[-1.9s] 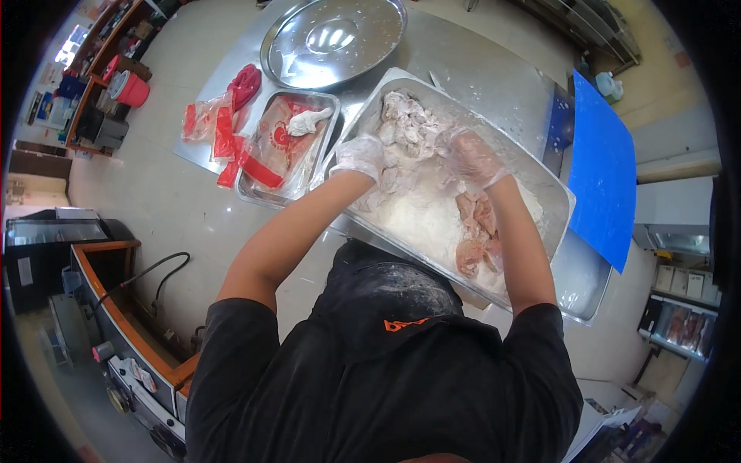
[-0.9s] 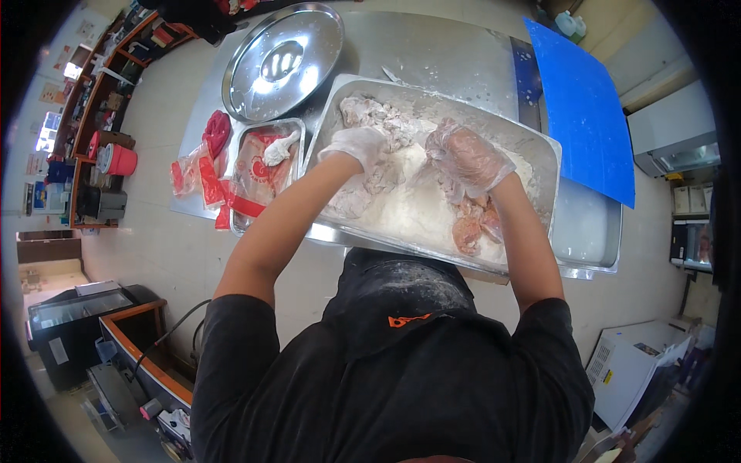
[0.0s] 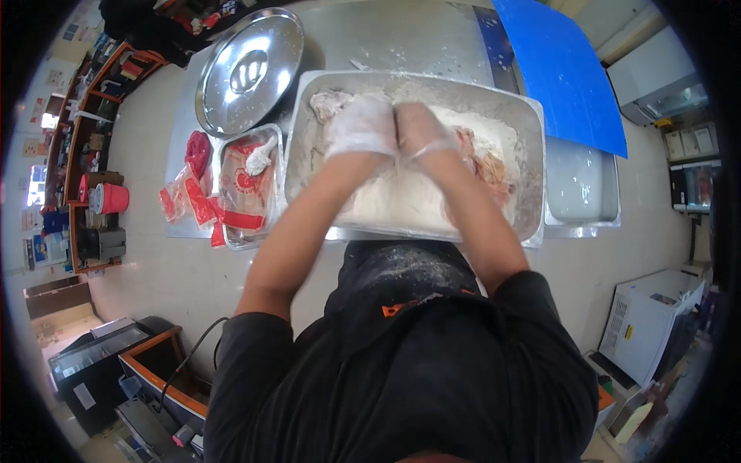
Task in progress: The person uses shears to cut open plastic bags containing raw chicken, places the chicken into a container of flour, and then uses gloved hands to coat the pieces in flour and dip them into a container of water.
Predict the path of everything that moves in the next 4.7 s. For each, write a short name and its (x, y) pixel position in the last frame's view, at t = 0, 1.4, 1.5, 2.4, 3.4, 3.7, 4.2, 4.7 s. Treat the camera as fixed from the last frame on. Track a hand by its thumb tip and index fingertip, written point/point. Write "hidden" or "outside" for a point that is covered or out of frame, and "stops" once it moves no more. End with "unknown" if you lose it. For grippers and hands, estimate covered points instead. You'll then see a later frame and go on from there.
bunch of raw chicken pieces: (396, 145) (550, 172) (546, 171) (571, 176) (580, 151) (524, 153) (472, 138) (472, 138)
left hand: (380, 127)/(376, 125) (557, 163)/(559, 157) (553, 159)/(554, 153) (564, 173)/(561, 169) (587, 141)/(578, 127) (538, 127)/(521, 114) (327, 187)/(323, 185) (332, 192)/(332, 189)
right hand: (397, 133)/(402, 127) (579, 176)/(582, 168) (574, 179)/(574, 169) (608, 174)/(606, 167) (632, 157)/(628, 151) (567, 132)/(563, 121) (385, 154)/(384, 141) (380, 187)/(380, 171)

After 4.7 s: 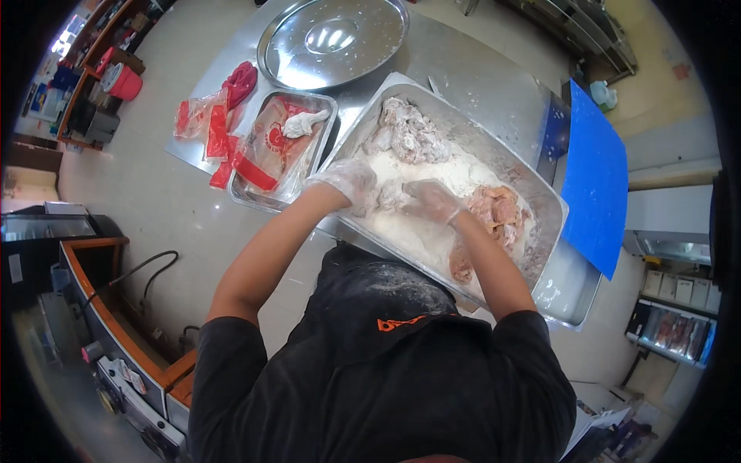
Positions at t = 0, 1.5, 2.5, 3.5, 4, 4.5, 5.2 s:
bunch of raw chicken pieces: (389, 194) (390, 172) (454, 184) (574, 282) (552, 273) (566, 284) (590, 275)
left hand: (362, 194)/(362, 189) (392, 148)/(388, 128) (442, 163)/(444, 158) (579, 279)/(579, 271) (557, 258)/(556, 250) (569, 271)/(568, 263) (587, 269)/(593, 262)
right hand: (403, 210)/(410, 195) (434, 227)/(424, 212) (468, 184)/(475, 180) (583, 285)/(588, 280) (560, 284)/(569, 274) (576, 288)/(581, 284) (602, 276)/(605, 278)

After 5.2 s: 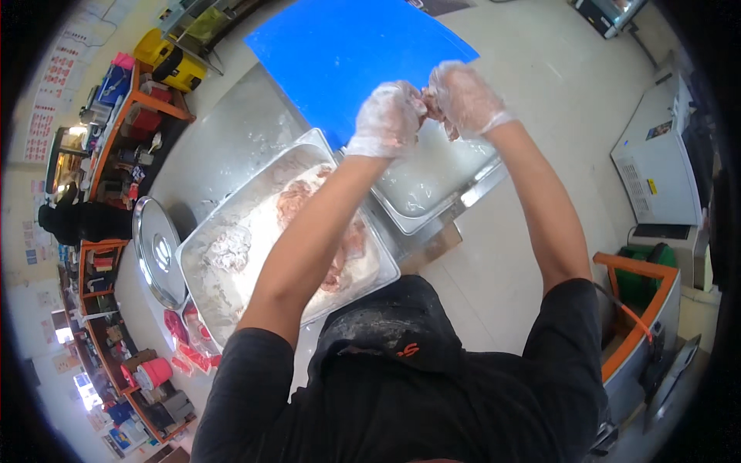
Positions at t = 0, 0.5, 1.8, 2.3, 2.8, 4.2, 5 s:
bunch of raw chicken pieces: (431, 109) (348, 172) (288, 262) stops
bunch of raw chicken pieces: (229, 249) (229, 249) (235, 251) (226, 255) (232, 247) (293, 224) (434, 141)
left hand: (418, 112)/(411, 101) (300, 178)/(295, 159) (260, 300)/(256, 299) (225, 261)/(229, 260) (234, 251)/(234, 248) (271, 229)/(263, 216) (415, 138)/(407, 134)
right hand: (437, 92)/(442, 86) (331, 149)/(337, 131) (239, 240)/(238, 228) (228, 251)/(228, 244) (232, 242)/(225, 235) (320, 216)/(302, 197) (455, 145)/(450, 131)

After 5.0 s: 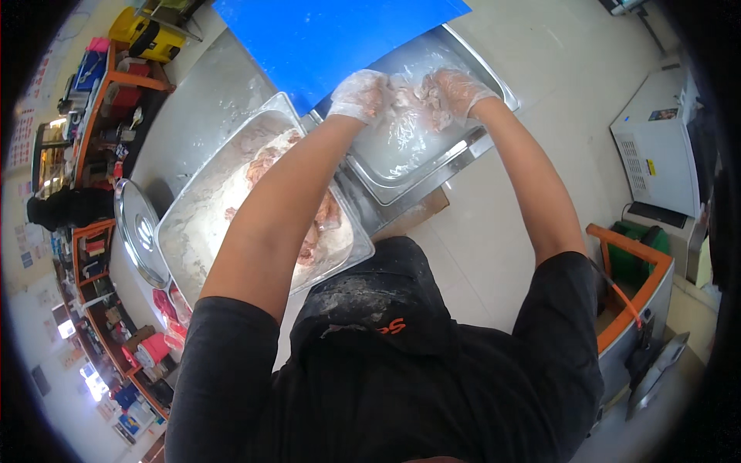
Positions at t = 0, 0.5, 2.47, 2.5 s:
bunch of raw chicken pieces: (415, 100) (412, 107) (283, 168) (283, 168)
left hand: (392, 97)/(384, 93) (391, 92)/(383, 92) (213, 208)/(213, 201) (216, 210)/(214, 199)
right hand: (439, 105)/(433, 88) (446, 120)/(444, 110) (310, 149)/(308, 137) (308, 145)/(311, 135)

